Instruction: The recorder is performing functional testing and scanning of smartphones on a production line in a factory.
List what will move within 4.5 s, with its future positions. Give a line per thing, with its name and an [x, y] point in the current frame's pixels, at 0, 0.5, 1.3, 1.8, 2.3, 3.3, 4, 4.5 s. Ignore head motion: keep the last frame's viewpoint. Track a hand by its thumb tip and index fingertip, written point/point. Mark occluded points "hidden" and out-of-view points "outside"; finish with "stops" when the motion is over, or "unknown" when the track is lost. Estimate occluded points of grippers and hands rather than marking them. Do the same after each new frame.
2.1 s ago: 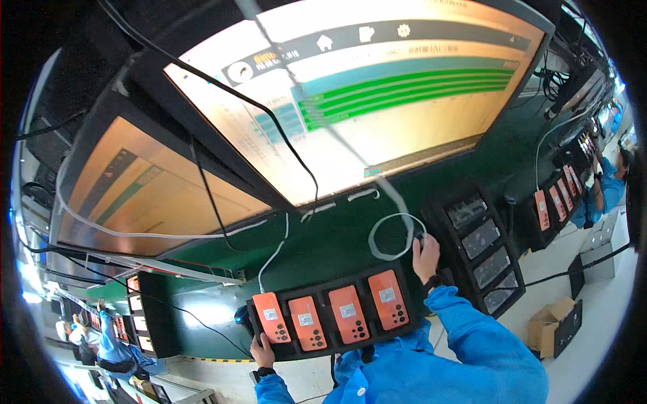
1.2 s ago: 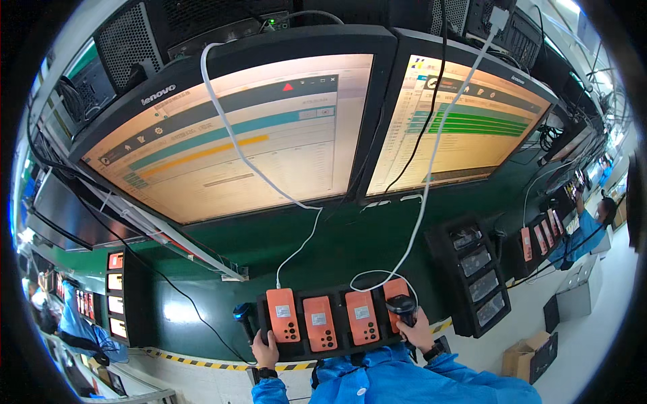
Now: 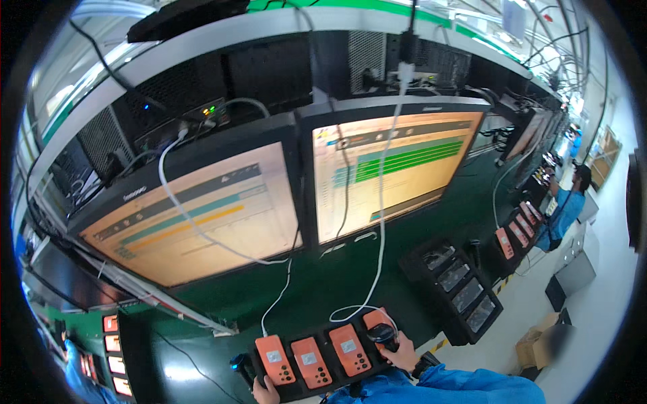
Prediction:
black barcode scanner: [383, 336] [386, 334] [389, 338] [370, 353] [377, 350] hidden hidden [405, 310]
white USB cable: [382, 232] [382, 232] [382, 232] [382, 232] [382, 232] [395, 231] [375, 247] [345, 247]
left hand: [266, 376]/[261, 376] [268, 374]/[263, 375] [266, 375]/[260, 375] [268, 374]/[263, 375] [288, 375]/[284, 371] [356, 349]/[350, 344] [352, 349]/[344, 340] [280, 348]/[271, 341]
right hand: [381, 349]/[392, 341] [382, 348]/[395, 341] [383, 351]/[398, 342] [371, 364]/[378, 354] [377, 362]/[377, 349] [382, 314]/[376, 317] [357, 331]/[354, 329] [315, 336]/[312, 333]

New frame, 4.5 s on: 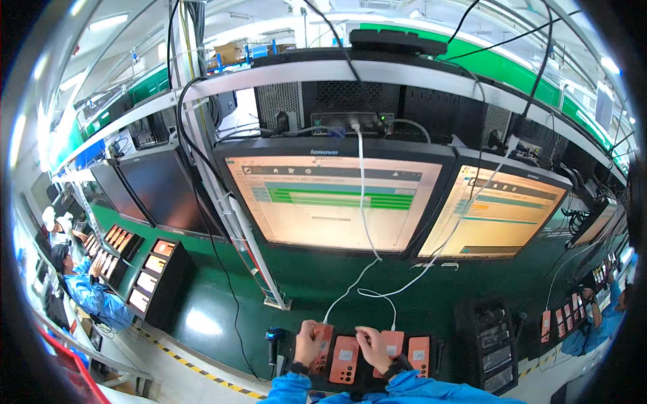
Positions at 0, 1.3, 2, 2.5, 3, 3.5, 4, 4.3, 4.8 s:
black and blue barcode scanner: [274, 339] [298, 352] [326, 364] [270, 339] [276, 331] stops
orange smartphone: [344, 360] [344, 360] [344, 360] [344, 360] [350, 360] [348, 361] [352, 352] [347, 341] [348, 347]
white USB cable: [368, 237] [355, 236] [345, 237] [332, 242] [357, 238] [362, 240] [366, 237] [351, 243] [351, 243]
left hand: [322, 335]/[318, 326] [301, 366]/[300, 366] [329, 379]/[325, 379] [275, 349]/[265, 340] [348, 360]/[347, 351] [351, 361]/[350, 352] [354, 354]/[354, 347] [345, 334]/[338, 321] outside
right hand: [360, 336]/[358, 333] [359, 365]/[355, 370] [357, 351]/[357, 346] [346, 345]/[344, 350] [365, 344]/[360, 345] [351, 357]/[354, 352] [355, 353]/[357, 344] [386, 359]/[388, 346] [401, 362]/[401, 357]

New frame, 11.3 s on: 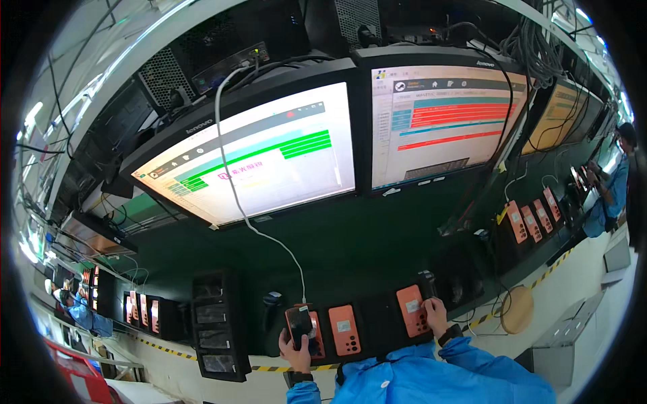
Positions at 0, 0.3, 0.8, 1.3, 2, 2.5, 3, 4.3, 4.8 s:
orange smartphone: [300, 328] [340, 322] [362, 326] [359, 328] [362, 321] [361, 325] [362, 331] [367, 321] [371, 310]
black barcode scanner: [428, 281] [428, 281] [428, 281] [428, 281] [428, 281] [428, 281] [428, 276] [410, 308] [406, 309]
left hand: [306, 338]/[300, 336] [342, 329]/[332, 316] [380, 331]/[357, 318] [369, 340]/[357, 321] [349, 333]/[371, 319] [346, 333]/[363, 317] [351, 340]/[372, 323] [379, 327]/[366, 320] [362, 306]/[379, 302]
right hand: [428, 301]/[425, 306] [440, 301]/[435, 304] [431, 303]/[434, 308] [428, 305]/[434, 308] [431, 302]/[436, 306] [439, 293]/[445, 295] [428, 288]/[433, 284] [414, 324]/[416, 313] [415, 322]/[412, 308]

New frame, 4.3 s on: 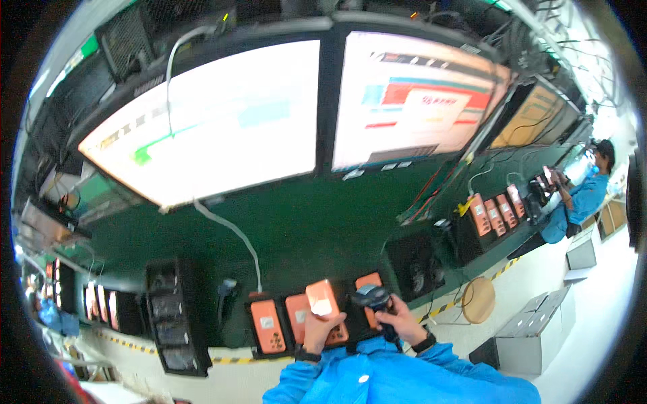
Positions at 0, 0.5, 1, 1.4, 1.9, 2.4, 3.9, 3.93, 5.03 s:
orange smartphone: [327, 311] [330, 300] [336, 301] [332, 303] [310, 323] [313, 324] [333, 322] [332, 325] [334, 300]
black barcode scanner: [372, 299] [368, 300] [362, 302] [367, 299] [399, 260] [392, 265] stops
left hand: [340, 317]/[326, 311] [320, 296]/[338, 292] [325, 295]/[342, 293] [320, 298]/[340, 296] [302, 317]/[322, 313] [312, 324]/[317, 311] [341, 338]/[315, 311] [341, 339]/[314, 313] [263, 331]/[245, 328]
right hand: [376, 315]/[378, 304] [378, 313]/[373, 299] [370, 315]/[367, 300] [376, 309]/[372, 298] [393, 269]/[401, 268] [393, 268]/[395, 271] [339, 302]/[340, 302] [338, 304]/[339, 303] [382, 303]/[389, 301]

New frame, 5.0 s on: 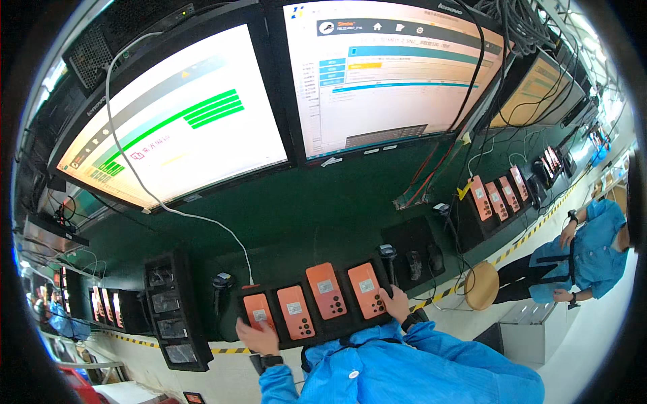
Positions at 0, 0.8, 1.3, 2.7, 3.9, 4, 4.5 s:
orange smartphone: [327, 291] [394, 266] stops
black phone tray: [314, 306] [380, 284] stops
orange smartphone: hidden [258, 309] [257, 300] [247, 328] stops
white USB cable: [142, 185] [142, 185] [142, 185] [242, 184] [234, 177] [234, 169] [231, 172]
left hand: [258, 322]/[239, 319] [325, 308]/[302, 301] [266, 308]/[247, 301] [237, 301]/[226, 296] [236, 304]/[226, 297] [234, 298]/[219, 290] [279, 314]/[278, 304]
right hand: [379, 292]/[386, 289] [442, 262]/[448, 260] [428, 262]/[440, 252] [283, 309]/[295, 302] [283, 309]/[295, 300] [288, 307]/[299, 299] [293, 294]/[289, 296]

